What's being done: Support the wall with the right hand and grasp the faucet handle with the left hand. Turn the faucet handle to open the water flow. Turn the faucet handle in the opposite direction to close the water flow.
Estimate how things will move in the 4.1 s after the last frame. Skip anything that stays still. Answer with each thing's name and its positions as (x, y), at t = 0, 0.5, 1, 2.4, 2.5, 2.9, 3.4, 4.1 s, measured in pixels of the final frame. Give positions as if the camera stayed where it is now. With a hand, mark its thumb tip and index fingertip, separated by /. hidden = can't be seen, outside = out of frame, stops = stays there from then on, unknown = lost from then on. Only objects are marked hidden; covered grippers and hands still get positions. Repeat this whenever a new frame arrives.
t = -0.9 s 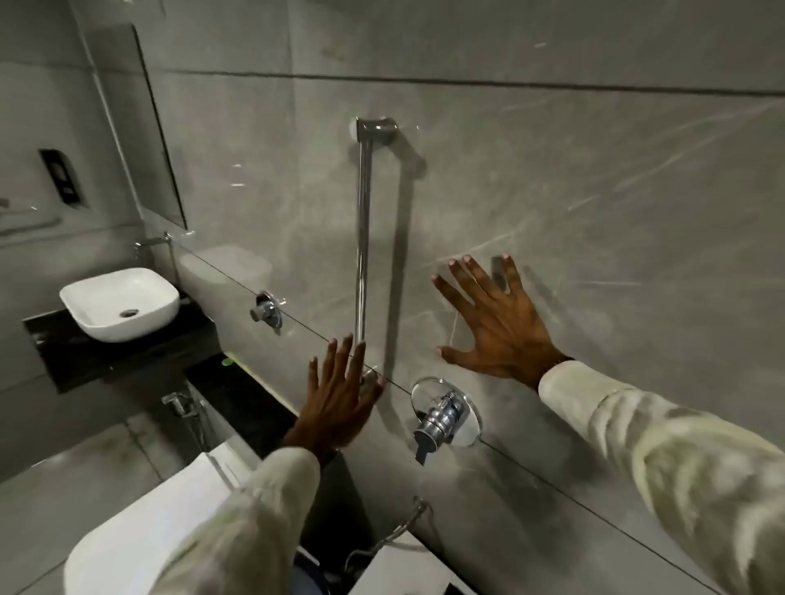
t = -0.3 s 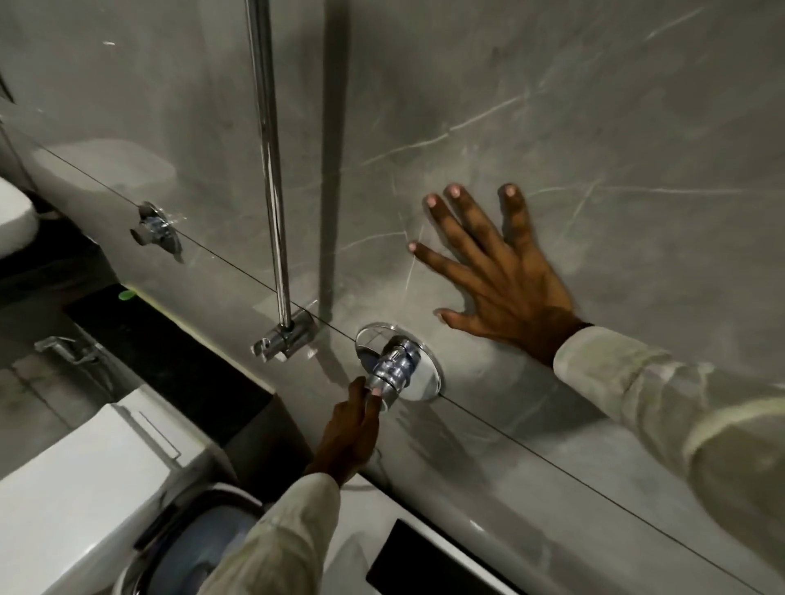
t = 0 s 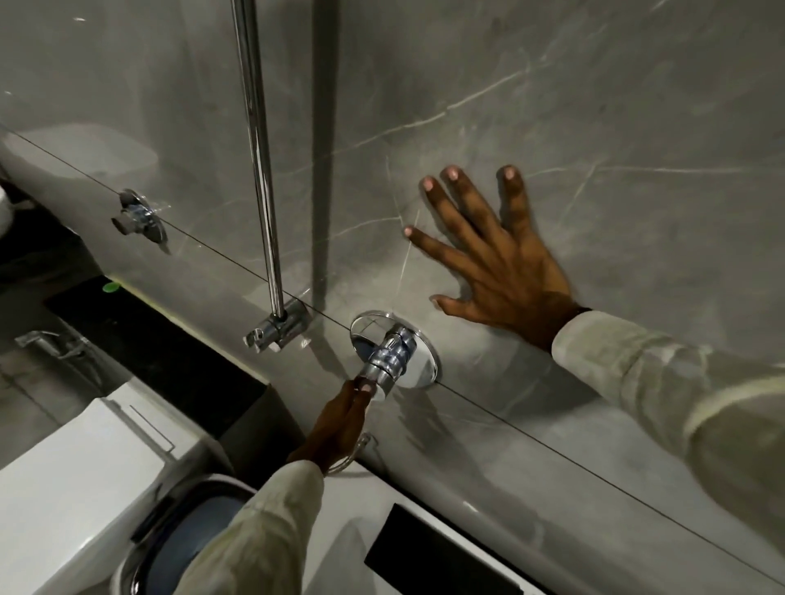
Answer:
left hand: (369, 382)/(372, 387) (373, 378)/(362, 388) (376, 377)/(365, 396) (394, 337)/(380, 351) (400, 333)/(381, 349) (416, 343)/(394, 355) (406, 355)/(378, 351) (378, 335)/(345, 310)
right hand: (434, 297)/(404, 217) (432, 298)/(403, 217) (429, 303)/(402, 219) (430, 300)/(403, 219) (430, 300)/(402, 218) (431, 300)/(404, 217) (432, 301)/(404, 218) (415, 302)/(383, 222)

